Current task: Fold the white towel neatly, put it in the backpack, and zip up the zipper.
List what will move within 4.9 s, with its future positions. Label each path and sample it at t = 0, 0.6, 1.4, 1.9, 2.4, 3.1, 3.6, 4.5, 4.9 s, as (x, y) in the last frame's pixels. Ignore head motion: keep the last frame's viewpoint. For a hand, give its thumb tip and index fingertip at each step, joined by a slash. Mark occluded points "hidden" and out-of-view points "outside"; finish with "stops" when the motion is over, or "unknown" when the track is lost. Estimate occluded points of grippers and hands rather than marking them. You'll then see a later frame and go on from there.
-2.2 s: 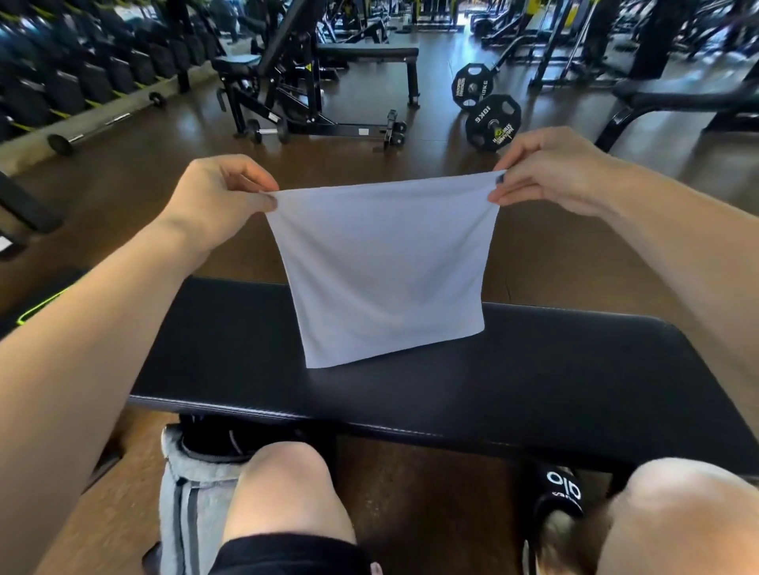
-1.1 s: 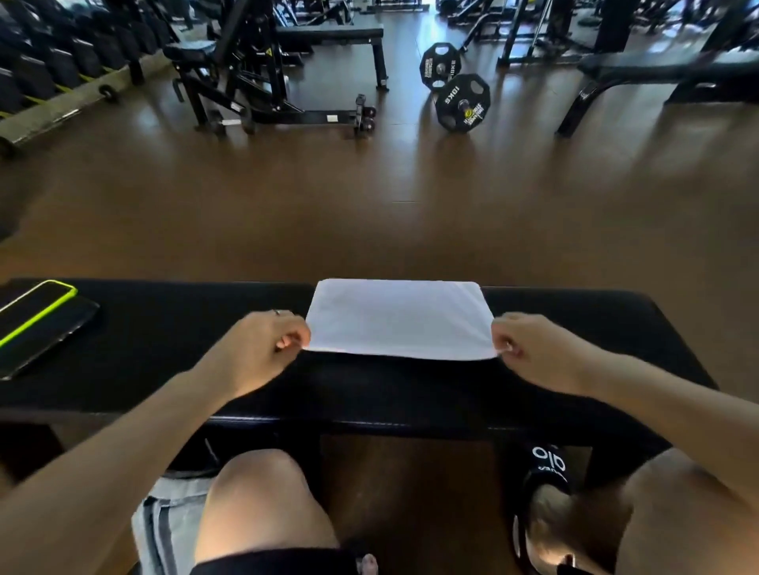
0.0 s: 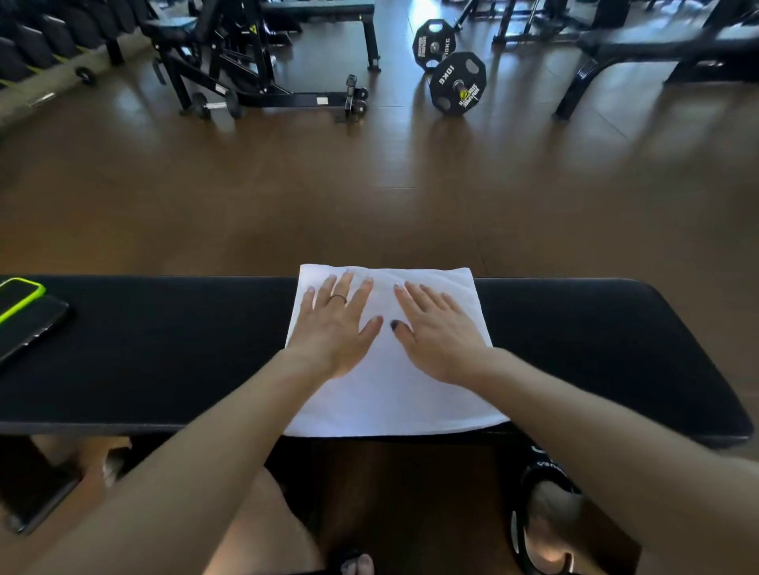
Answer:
white towel: (390, 352) (395, 355) (385, 360) (389, 362) (384, 358) (393, 348) (392, 347) (348, 339) (336, 348)
left hand: (374, 315)/(365, 277) (368, 322)/(348, 285) (345, 263)/(335, 269) (383, 283)/(384, 271) (321, 274)/(306, 245) (499, 443)/(499, 420) (515, 414)/(524, 399) (300, 379)/(316, 384) (260, 405)/(268, 396)
right hand: (394, 320)/(398, 283) (423, 280)/(426, 279) (415, 272)/(420, 276) (461, 268)/(461, 281) (454, 273)/(462, 254) (462, 271)/(464, 254) (473, 265)/(467, 252) (362, 239)/(352, 236) (325, 260)/(319, 262)

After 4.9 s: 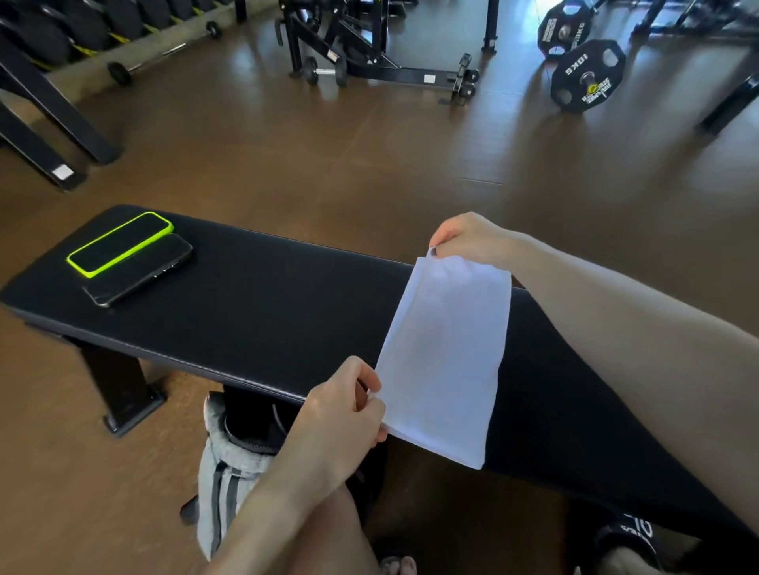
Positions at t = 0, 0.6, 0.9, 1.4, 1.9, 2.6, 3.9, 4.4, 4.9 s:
left hand: (369, 397)/(380, 392) (363, 404)/(372, 397) (361, 406)/(368, 400) (358, 411)/(367, 406) (356, 409)/(365, 405) (354, 413)/(358, 408) (409, 343)/(403, 298) (407, 345)/(400, 299) (405, 356)/(411, 300)
right hand: (440, 252)/(432, 253) (449, 257)/(436, 260) (459, 256)/(450, 260) (459, 234)/(451, 239) (435, 249)/(420, 250) (430, 250)/(421, 249) (463, 274)/(466, 251) (468, 311)/(470, 276) (435, 461)/(427, 387)

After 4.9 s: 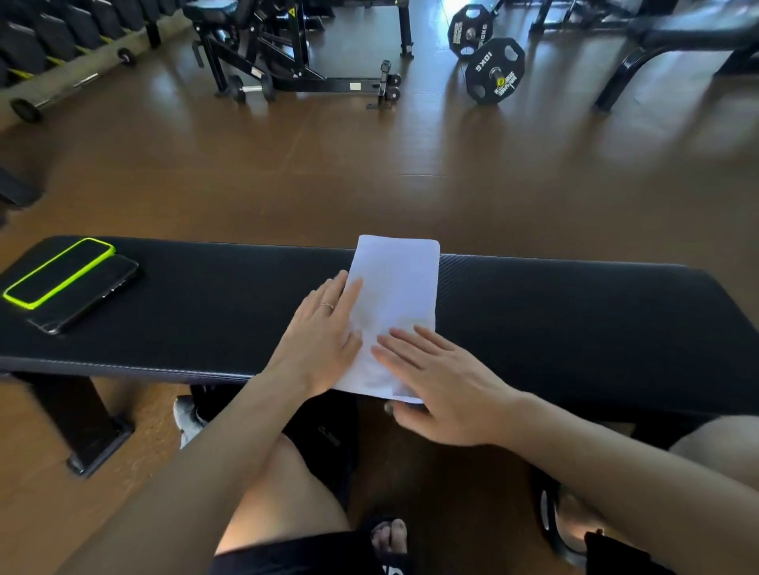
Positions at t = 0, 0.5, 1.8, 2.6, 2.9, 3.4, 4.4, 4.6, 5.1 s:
white towel: (389, 314) (388, 312) (390, 298) (395, 294) (391, 297) (392, 295) (378, 309) (379, 314) (377, 344)
left hand: (354, 323)/(352, 274) (323, 405)/(349, 369) (353, 302)/(344, 303) (368, 324)/(364, 312) (361, 300)/(357, 302) (353, 307)/(363, 285) (345, 303)/(342, 301) (344, 310)/(340, 319) (343, 368)/(345, 346)
right hand: (390, 400)/(376, 343) (408, 393)/(389, 354) (427, 311)/(431, 311) (435, 307)/(440, 300) (425, 284)/(440, 287) (425, 281)/(432, 286) (409, 289)/(398, 285) (413, 301)/(399, 298) (410, 332)/(397, 328)

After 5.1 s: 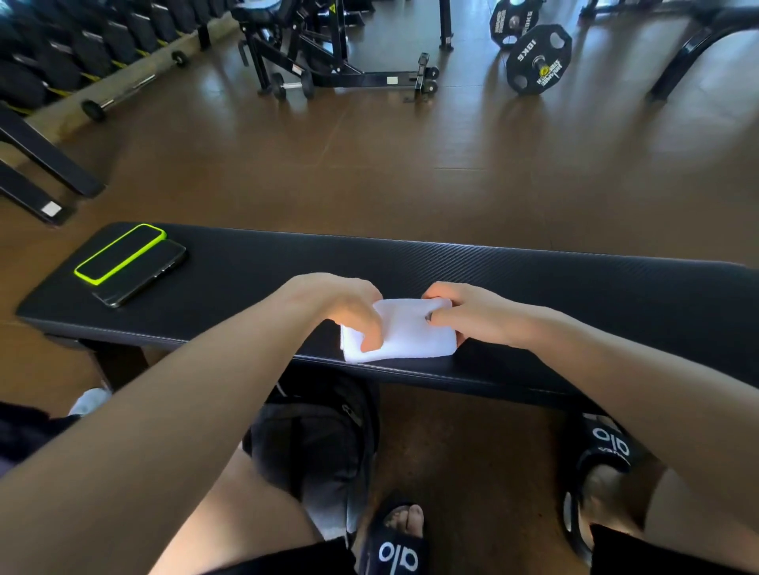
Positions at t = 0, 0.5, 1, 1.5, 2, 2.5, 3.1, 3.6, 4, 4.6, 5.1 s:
white towel: (400, 328) (392, 342) (300, 348) (222, 416) (236, 456) hidden hidden hidden hidden hidden hidden
gray backpack: (314, 451) (314, 451) (314, 451) (277, 485) (292, 462) (298, 454) (305, 451) (298, 459) (291, 468) stops
left hand: (366, 349)/(369, 329) (348, 365)/(361, 345) (248, 371)/(241, 349) (206, 494)/(213, 501) (211, 436)/(199, 394) (259, 425)/(252, 395) (301, 399)/(281, 412) (277, 411)/(264, 439) (292, 488)/(305, 447) (319, 493)/(328, 459) (322, 476)/(315, 481)
right hand: (432, 318)/(420, 314) (418, 338)/(394, 296) (303, 357)/(339, 345) (234, 433)/(248, 431) (257, 460)/(260, 445) (307, 461)/(334, 457) (324, 449)/(334, 451) (321, 485)/(321, 491) (310, 513)/(313, 529) (313, 494)/(317, 513) (314, 507)/(323, 478)

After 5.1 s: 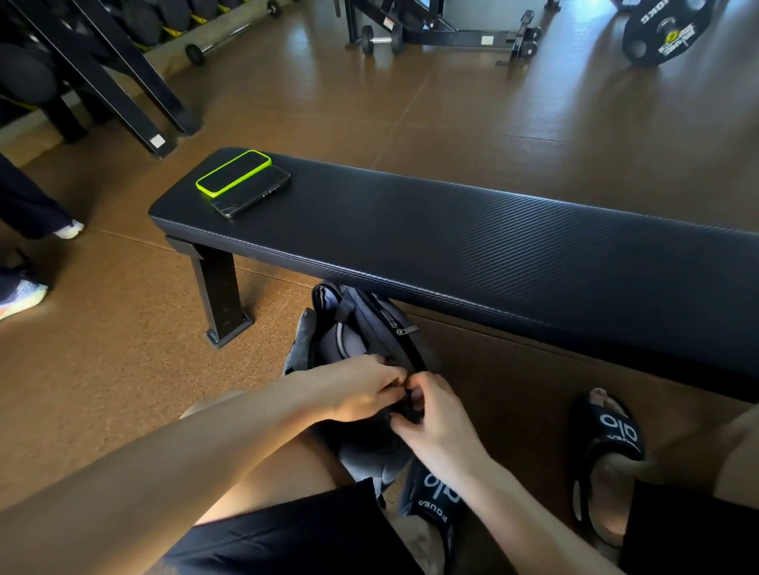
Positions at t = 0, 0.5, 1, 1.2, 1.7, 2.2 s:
gray backpack: (362, 385) (361, 386) (353, 383) stops
left hand: (404, 388)/(394, 393) (388, 378)/(393, 371) (386, 365)/(384, 358) (387, 362)/(383, 356) (331, 303)/(320, 313) (336, 303)/(324, 316)
right hand: (393, 413)/(403, 391) (390, 394)/(401, 378) (380, 383)/(395, 369) (377, 376)/(386, 360) (396, 386)/(393, 372) (336, 334)/(342, 325)

